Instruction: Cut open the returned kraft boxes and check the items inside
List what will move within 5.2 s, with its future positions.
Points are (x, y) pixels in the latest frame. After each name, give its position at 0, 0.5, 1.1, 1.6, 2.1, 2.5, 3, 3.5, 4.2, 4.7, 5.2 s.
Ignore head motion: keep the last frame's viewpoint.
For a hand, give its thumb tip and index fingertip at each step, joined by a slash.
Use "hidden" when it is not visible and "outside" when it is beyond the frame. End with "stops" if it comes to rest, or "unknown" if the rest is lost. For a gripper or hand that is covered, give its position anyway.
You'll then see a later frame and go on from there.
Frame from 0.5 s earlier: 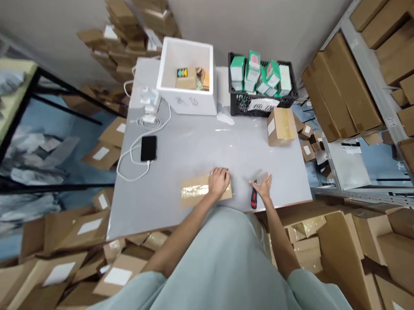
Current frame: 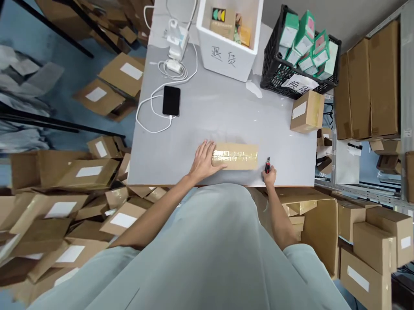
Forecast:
taped kraft box containing a green carton: (234, 156) (234, 155) (235, 157) (235, 157) (235, 157) (235, 157) (235, 159) (238, 158) (226, 160) (240, 159) (240, 160)
red and black utility knife: (267, 167) (260, 143) (227, 160) (224, 161) (231, 159) (271, 160) (271, 162) (270, 162) (257, 164) (260, 156) (243, 166)
left hand: (227, 165)/(217, 143) (222, 166)/(219, 145) (222, 168)/(220, 146) (222, 168)/(220, 146) (221, 167)/(219, 146) (220, 165)/(217, 146) (223, 165)/(217, 147) (247, 164)/(243, 147) (202, 145)/(199, 140) (222, 149)/(225, 144) (227, 149)/(227, 146)
right hand: (265, 171)/(271, 166) (259, 144)/(262, 146) (224, 161)/(233, 158) (225, 160)/(229, 159) (229, 162)/(231, 161) (264, 159)/(266, 161) (265, 162)/(266, 161) (266, 161)/(262, 165) (257, 154)/(250, 162) (258, 152)/(257, 162) (241, 166)/(240, 167)

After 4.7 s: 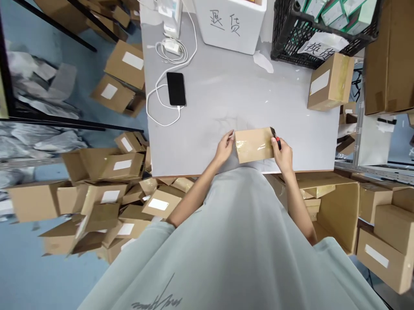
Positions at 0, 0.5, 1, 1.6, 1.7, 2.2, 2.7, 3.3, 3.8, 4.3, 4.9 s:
red and black utility knife: (278, 141) (261, 154) (245, 156) (240, 154) (239, 153) (238, 155) (242, 166) (283, 166) (277, 151) (275, 148) (276, 154)
left hand: (235, 136)/(237, 130) (240, 136)/(239, 132) (241, 136)/(240, 132) (238, 136)/(241, 131) (238, 136)/(241, 131) (236, 134)/(240, 131) (237, 135)/(241, 133) (265, 148)/(271, 141) (267, 149)/(273, 143) (269, 150)/(274, 143) (272, 151)/(275, 149)
right hand: (273, 137)/(272, 147) (256, 153)/(255, 154) (243, 158)/(244, 147) (241, 160)/(244, 149) (240, 159)/(243, 148) (241, 161)/(243, 155) (243, 173)/(243, 163) (282, 170)/(287, 161) (277, 153)/(277, 144) (275, 152)/(278, 144) (277, 155)/(279, 152)

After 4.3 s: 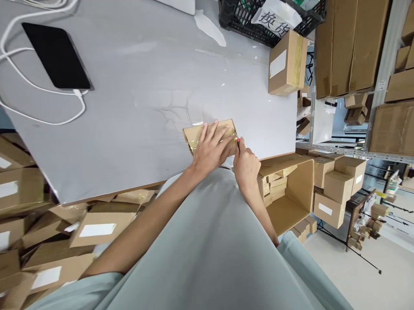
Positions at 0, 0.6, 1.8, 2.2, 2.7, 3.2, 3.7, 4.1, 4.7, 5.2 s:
taped kraft box containing a green carton: (210, 140) (215, 143) (202, 149) (185, 148) (219, 140) (216, 138) stops
red and black utility knife: (239, 144) (240, 150) (243, 147) (225, 145) (250, 141) (231, 140) (212, 143) (209, 140) (231, 137) (275, 134)
left hand: (232, 146)/(237, 138) (235, 147)/(239, 144) (197, 149)/(192, 131) (137, 156)/(133, 143) (186, 139)/(191, 133) (199, 147)/(195, 129) (199, 151)/(198, 132) (199, 151)/(198, 132) (198, 149)/(196, 131) (200, 148)/(192, 130)
right hand: (239, 149)/(241, 138) (241, 152)/(243, 146) (235, 141)/(239, 147) (214, 143)/(219, 146) (241, 138)/(245, 143) (227, 141)/(227, 137) (206, 146)/(214, 144) (208, 141)/(211, 142) (220, 141)/(224, 141) (273, 136)/(274, 135)

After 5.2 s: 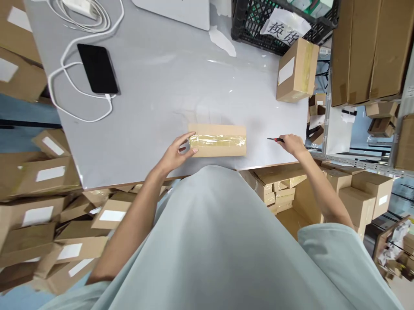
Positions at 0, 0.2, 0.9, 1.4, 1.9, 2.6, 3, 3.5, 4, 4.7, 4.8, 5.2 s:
taped kraft box containing a green carton: (217, 140) (213, 141) (220, 141) (218, 146) (219, 147) (217, 148) (216, 147) (215, 147) (215, 148) (215, 149) (216, 148) (215, 144)
red and black utility knife: (279, 140) (268, 146) (251, 140) (244, 142) (246, 143) (242, 145) (211, 158) (203, 161) (199, 165) (205, 182) (207, 184) (245, 164)
left hand: (199, 149)/(195, 132) (195, 149)/(188, 133) (193, 152)/(191, 142) (196, 152)/(194, 131) (194, 154)/(196, 131) (195, 154)/(195, 129) (190, 135)/(193, 133) (191, 136)/(194, 134) (192, 137)/(196, 135) (192, 138)/(196, 137) (190, 137)/(195, 136) (230, 151)/(235, 142)
right hand: (277, 142)/(279, 142) (261, 145)/(263, 148) (238, 140)/(248, 149) (233, 143)/(239, 145) (235, 144)/(242, 145) (236, 143)/(241, 141) (209, 164)/(209, 157) (202, 165)/(204, 156) (199, 170)/(205, 167) (205, 189)/(209, 185) (205, 189)/(209, 182) (244, 168)/(246, 159)

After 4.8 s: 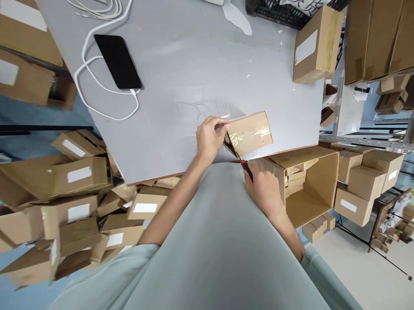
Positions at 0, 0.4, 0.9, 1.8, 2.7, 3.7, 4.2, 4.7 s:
taped kraft box containing a green carton: (249, 134) (248, 130) (244, 129) (246, 133) (250, 133) (236, 134) (231, 137) (236, 136)
red and black utility knife: (246, 168) (277, 147) (270, 136) (272, 136) (287, 146) (278, 131) stops
left hand: (225, 125)/(228, 124) (263, 136)/(265, 127) (261, 135)/(265, 128) (266, 136)/(268, 130) (266, 136)/(265, 132) (227, 136)/(214, 133) stops
right hand: (247, 172)/(246, 166) (277, 151)/(275, 143) (272, 139)/(268, 131) (273, 141)/(271, 137) (285, 148)/(283, 143) (262, 126)/(260, 123) (254, 126)/(250, 127) (263, 127)/(254, 127)

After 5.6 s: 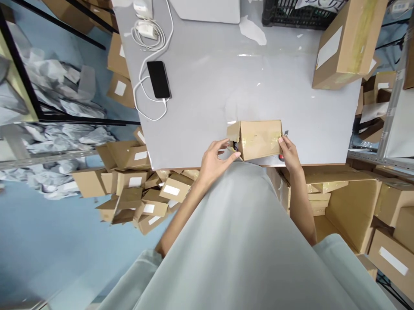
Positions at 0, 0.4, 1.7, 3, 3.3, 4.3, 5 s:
taped kraft box containing a green carton: (259, 139) (247, 141) (223, 135) stops
left hand: (240, 153)/(232, 140) (229, 151)/(222, 138) unknown
right hand: (279, 137)/(272, 134) (266, 140)/(263, 135) (246, 137)/(250, 133) (246, 136)/(247, 119) (245, 135)/(242, 124) (237, 127)/(238, 115) (261, 143)/(262, 132)

